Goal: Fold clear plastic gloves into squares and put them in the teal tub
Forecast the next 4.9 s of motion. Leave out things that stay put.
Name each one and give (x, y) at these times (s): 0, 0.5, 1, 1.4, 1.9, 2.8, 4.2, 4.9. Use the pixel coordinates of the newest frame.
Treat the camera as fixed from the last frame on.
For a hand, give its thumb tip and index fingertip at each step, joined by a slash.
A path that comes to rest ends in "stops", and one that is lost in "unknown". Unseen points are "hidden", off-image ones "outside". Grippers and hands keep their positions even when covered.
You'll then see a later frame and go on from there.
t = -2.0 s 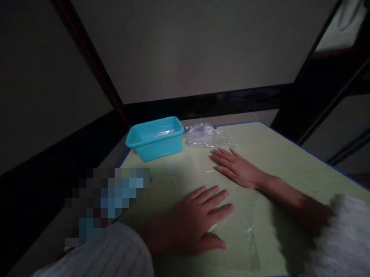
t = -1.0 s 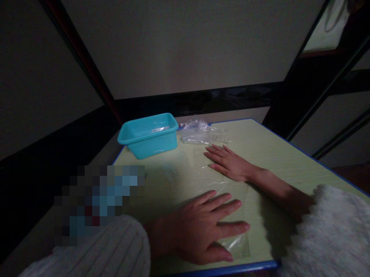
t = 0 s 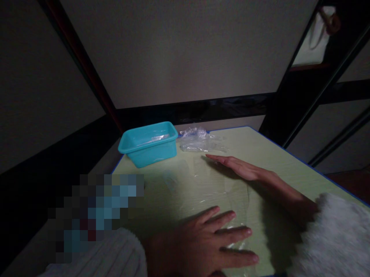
left hand: outside/(255, 262) outside/(257, 254) (220, 233)/(220, 195) (225, 256)/(225, 208) (222, 238)/(220, 195) (220, 265)/(221, 210) outside/(245, 262) outside/(248, 273)
right hand: (219, 160)/(205, 156) (215, 170)/(203, 161) (213, 174)/(202, 161) (213, 173)/(203, 161) (208, 174)/(196, 165) unknown

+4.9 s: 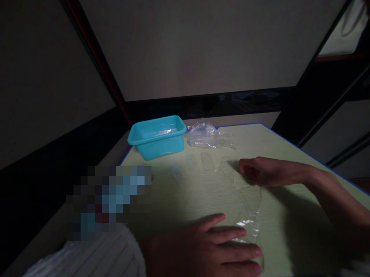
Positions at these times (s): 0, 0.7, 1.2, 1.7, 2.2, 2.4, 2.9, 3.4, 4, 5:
clear plastic glove: (222, 201) (222, 202) (221, 201) (219, 201) (217, 201) (217, 201) (216, 202) stops
left hand: outside/(257, 272) outside/(255, 270) outside/(256, 270) outside/(256, 270) outside outside outside/(250, 274) outside/(263, 274) outside outside
right hand: (262, 182)/(248, 179) (254, 178)/(242, 171) (228, 178)/(223, 168) (220, 178)/(215, 170) (219, 172)/(218, 164) (219, 173)/(217, 164) (217, 173)/(217, 165) (214, 175)/(216, 168) (218, 183)/(217, 177) (228, 178)/(208, 175)

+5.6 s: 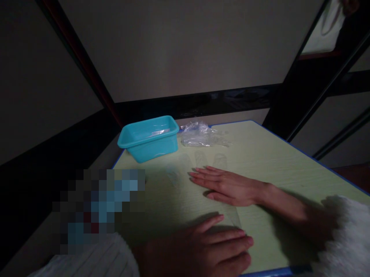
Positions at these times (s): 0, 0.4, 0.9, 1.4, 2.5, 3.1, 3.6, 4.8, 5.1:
left hand: outside/(246, 261) outside/(252, 273) (170, 174)/(178, 167) (170, 164)/(169, 167) (183, 174)/(187, 166) (199, 193)/(196, 169) (199, 191)/(197, 167) unknown
right hand: (206, 197)/(189, 179) (206, 203)/(190, 179) (205, 204)/(189, 180) (204, 204)/(189, 186) (209, 180)/(197, 175) (204, 195)/(196, 167) (208, 171)/(200, 158) (210, 166)/(201, 159) (209, 166)/(199, 157)

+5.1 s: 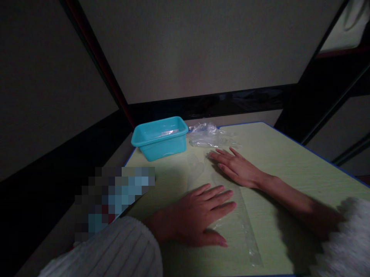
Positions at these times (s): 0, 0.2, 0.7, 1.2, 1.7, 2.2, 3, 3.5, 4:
right hand: (217, 167)/(207, 157) (213, 177)/(199, 168) (214, 175)/(202, 161) (215, 171)/(208, 157) (217, 168)/(210, 156) (219, 166)/(211, 155) (221, 161)/(213, 150) (217, 169)/(208, 162) (223, 179)/(229, 186)

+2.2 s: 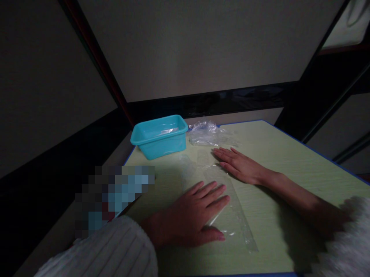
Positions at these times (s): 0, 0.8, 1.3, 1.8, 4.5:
clear plastic glove: (216, 195) (218, 202) (217, 202) (220, 203) (219, 200)
left hand: (228, 244)/(230, 200) (236, 262)/(240, 211) (232, 247)/(238, 200) (209, 198)/(217, 182) (199, 178)/(213, 192)
right hand: (219, 164)/(211, 153) (221, 159)/(213, 148) (217, 167)/(207, 160) (223, 177)/(229, 185) outside/(278, 273)

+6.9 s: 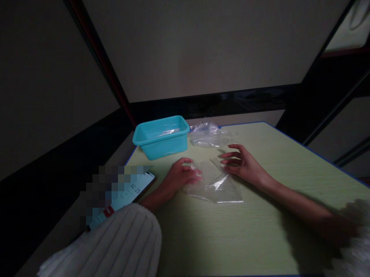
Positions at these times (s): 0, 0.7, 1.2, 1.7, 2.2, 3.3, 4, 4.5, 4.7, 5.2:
left hand: (199, 172)/(194, 164) (199, 176)/(191, 159) (199, 177)/(201, 170) (199, 177)/(202, 166) (199, 175)/(200, 163) (185, 176)/(182, 163) (195, 192)/(193, 172) (196, 197)/(192, 173) (194, 199)/(190, 172) (196, 206)/(190, 173)
right hand: (222, 167)/(229, 149) (225, 170)/(229, 151) (226, 177)/(233, 166) (228, 177)/(223, 172) (228, 174)/(219, 163) (241, 184)/(243, 180) (237, 190)/(238, 176) (239, 194)/(237, 173) (241, 194)/(237, 174) (244, 194)/(234, 177)

